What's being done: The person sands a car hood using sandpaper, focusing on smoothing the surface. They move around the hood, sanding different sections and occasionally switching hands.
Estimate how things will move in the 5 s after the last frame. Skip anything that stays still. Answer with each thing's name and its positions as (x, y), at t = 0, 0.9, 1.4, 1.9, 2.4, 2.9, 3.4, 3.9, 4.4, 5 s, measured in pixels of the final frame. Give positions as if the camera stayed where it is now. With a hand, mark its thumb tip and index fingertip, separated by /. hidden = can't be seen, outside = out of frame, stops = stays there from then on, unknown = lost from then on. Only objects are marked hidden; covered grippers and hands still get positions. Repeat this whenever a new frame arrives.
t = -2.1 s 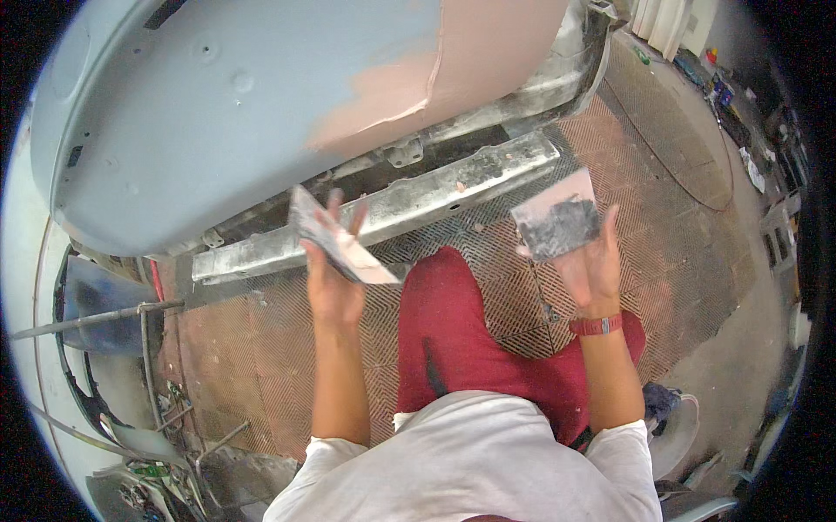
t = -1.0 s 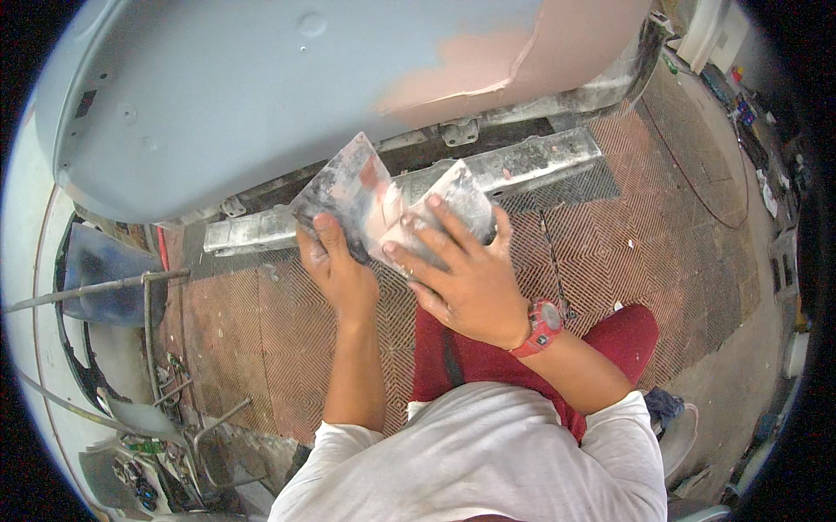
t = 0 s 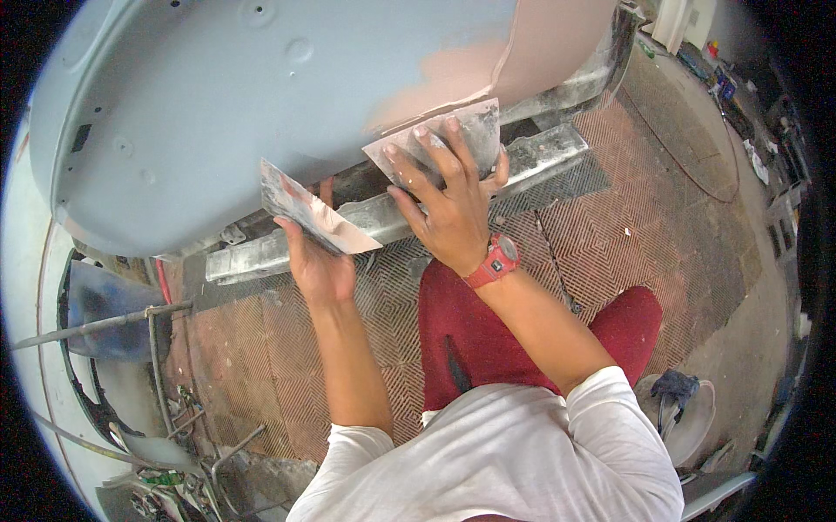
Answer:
metal putty spreader with a blob of pink filler: (312, 211) (310, 218) (306, 219) (303, 219) (303, 220) (303, 221) (301, 222) (299, 222) (310, 219) (309, 221)
metal putty spreader with a pink-coated edge: (436, 149) (475, 138) (469, 129) (467, 129) (464, 132) (498, 106) (500, 117) (595, 57) (556, 80) (533, 80)
right hand: (398, 195)/(389, 157) (431, 176)/(432, 143) (434, 166)/(431, 141) (426, 172)/(425, 142) (429, 170)/(424, 149) (459, 149)/(462, 117) (468, 150)/(468, 130) (562, 79)/(587, 36) (542, 128)/(518, 116) (528, 117)/(497, 114)

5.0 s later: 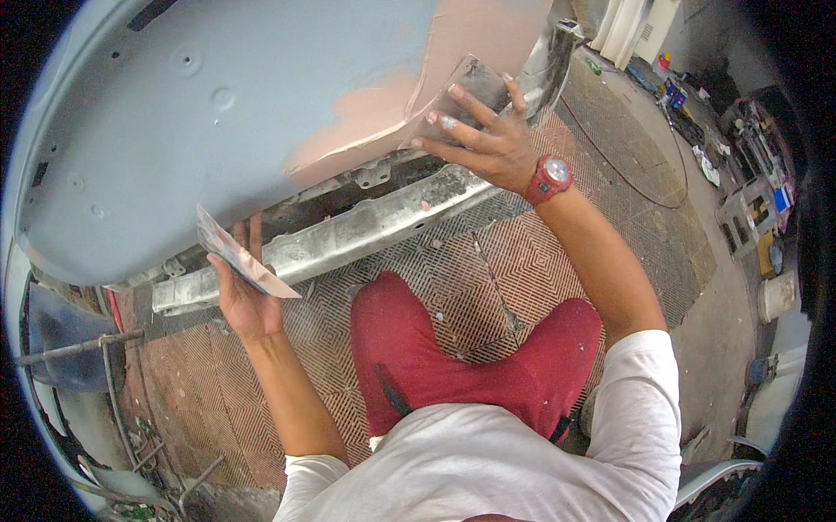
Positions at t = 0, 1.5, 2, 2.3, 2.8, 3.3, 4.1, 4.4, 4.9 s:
metal putty spreader with a blob of pink filler: (240, 256) (240, 258) (237, 260) (235, 261) (233, 259) (308, 282) (413, 268) (355, 280) (238, 247)
metal putty spreader with a pink-coated edge: (457, 107) (494, 53) (472, 114) (466, 132) (574, 41) (574, 155) (457, 309) (502, 247) (395, 175)
left hand: (207, 259)/(220, 221) (208, 256)/(216, 222) (208, 260)/(222, 220) (205, 256)/(214, 219) (207, 258)/(215, 224) (272, 282)/(285, 247) (394, 266)/(397, 250) (321, 276)/(335, 253) (213, 254)/(224, 216)
right hand: (452, 144)/(419, 144) (466, 91)/(457, 40) (445, 152)/(439, 122) (436, 167)/(430, 143) (558, 55)/(571, 16) (597, 172)/(574, 133) (472, 334)/(443, 314) (500, 264)/(505, 233) (359, 219)/(359, 182)

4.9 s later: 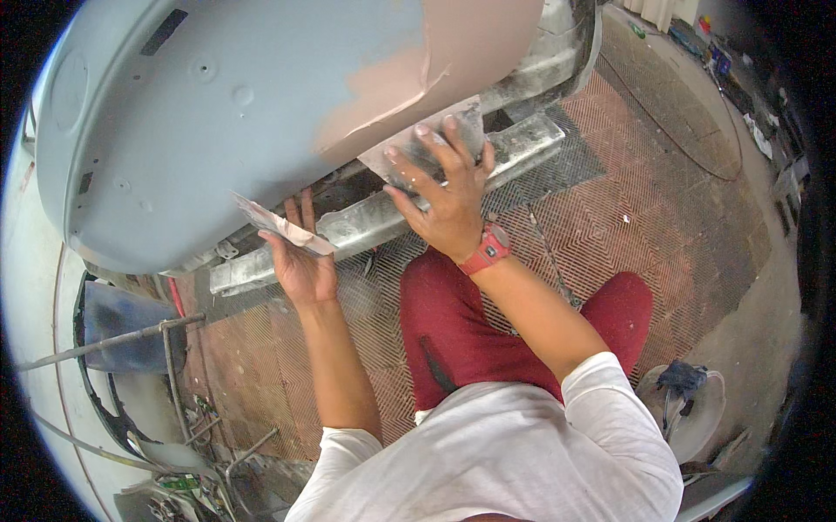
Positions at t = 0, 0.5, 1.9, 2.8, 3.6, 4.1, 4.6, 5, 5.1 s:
metal putty spreader with a blob of pink filler: (282, 226) (282, 228) (278, 239) (477, 261) (482, 266) (491, 277) (500, 271) (507, 270) (509, 272)
metal putty spreader with a pink-coated edge: (425, 146) (416, 131) (445, 143) (536, 245) (593, 253) (601, 241) stops
left hand: (258, 233)/(268, 199) (261, 234)/(271, 198) (254, 235)/(268, 195) (450, 256)/(450, 239) (459, 251)/(468, 240) (480, 255)/(491, 249) (491, 249)/(502, 246) (499, 247)/(510, 246) (500, 248)/(512, 248)
right hand: (395, 191)/(388, 155) (388, 175)/(380, 145) (421, 170)/(437, 137) (551, 274)/(523, 244) (588, 273)/(592, 238) (605, 242)/(605, 232) (601, 242)/(596, 235) (606, 243)/(602, 235) (606, 244)/(603, 236)

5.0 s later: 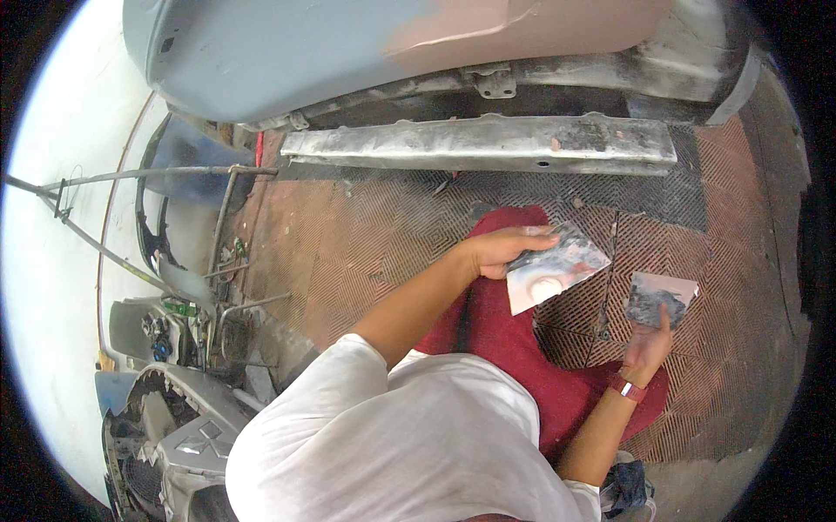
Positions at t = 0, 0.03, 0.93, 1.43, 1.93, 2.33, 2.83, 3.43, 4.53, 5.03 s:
metal putty spreader with a blob of pink filler: (553, 266) (554, 269) (552, 280) (496, 255) (316, 274) (359, 428) outside (633, 512) (617, 508) outside
metal putty spreader with a pink-coated edge: (661, 300) (661, 301) (697, 366) hidden hidden hidden (82, 34) (315, 109) (250, 200) (136, 168)
left hand: (557, 239)/(571, 245) (557, 241)/(571, 247) (563, 249)/(574, 262) (473, 219)/(493, 251) (287, 279)/(305, 275) (331, 444)/(348, 429) outside outside/(621, 510) outside/(604, 506) outside
right hand: (663, 306)/(666, 295) (663, 307)/(666, 296) (703, 367)/(705, 359) unknown

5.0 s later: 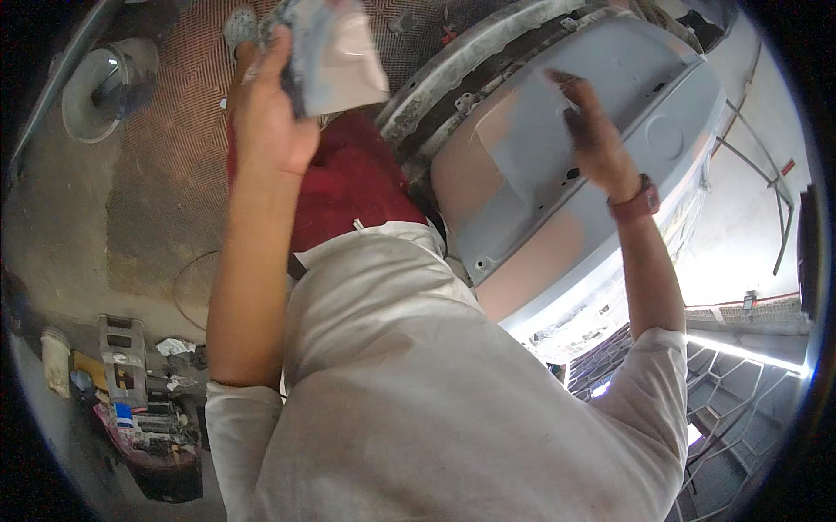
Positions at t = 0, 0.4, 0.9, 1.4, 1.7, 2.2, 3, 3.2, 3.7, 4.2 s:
metal putty spreader with a blob of pink filler: (330, 55) (253, 105) (247, 115) (245, 123) (243, 127) (244, 130) (382, 64) (322, 28) outside (644, 23)
metal putty spreader with a pink-coated edge: (566, 99) (522, 45) (528, 86) (512, 114) (507, 118) (515, 128) (500, 148) (628, 140) (628, 207) (496, 167)
left hand: (277, 35)/(292, 23) (224, 103)/(240, 95) (219, 118)/(235, 112) (218, 125)/(232, 120) (217, 130)/(230, 125) (219, 132)/(231, 125) (334, 36)/(346, 25) (287, 8)/(307, 5) outside (672, 36)/(640, 33)
right hand: (563, 119)/(551, 82) (578, 21)/(525, 16) (509, 92)/(510, 79) (489, 125)/(494, 112) (486, 134)/(488, 121) (502, 148)/(493, 130) (505, 174)/(505, 129) (657, 174)/(631, 134) (637, 237)/(627, 198) (501, 180)/(492, 164)

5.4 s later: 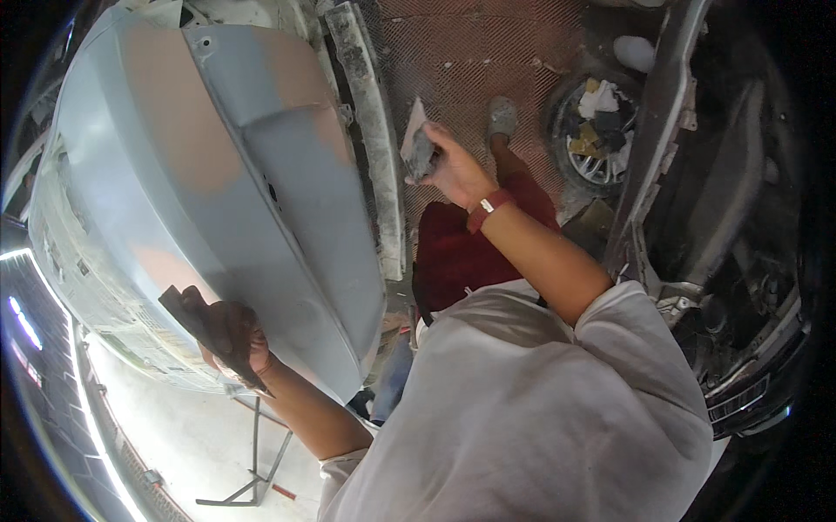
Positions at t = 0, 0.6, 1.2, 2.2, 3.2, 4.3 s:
metal putty spreader with a pink-coated edge: (418, 141) (306, 131) (299, 129) (315, 122) (324, 145) (315, 171)
left hand: (186, 314)/(188, 305) (171, 316)/(196, 319) (175, 322)/(201, 319) (183, 313)/(203, 313) (181, 313)/(201, 307) (177, 310)/(201, 304)
right hand: (426, 126)/(410, 123) (291, 165)/(310, 121) (280, 163)/(301, 126) (307, 153)/(317, 117) (314, 175)/(324, 143) (306, 196)/(317, 165)

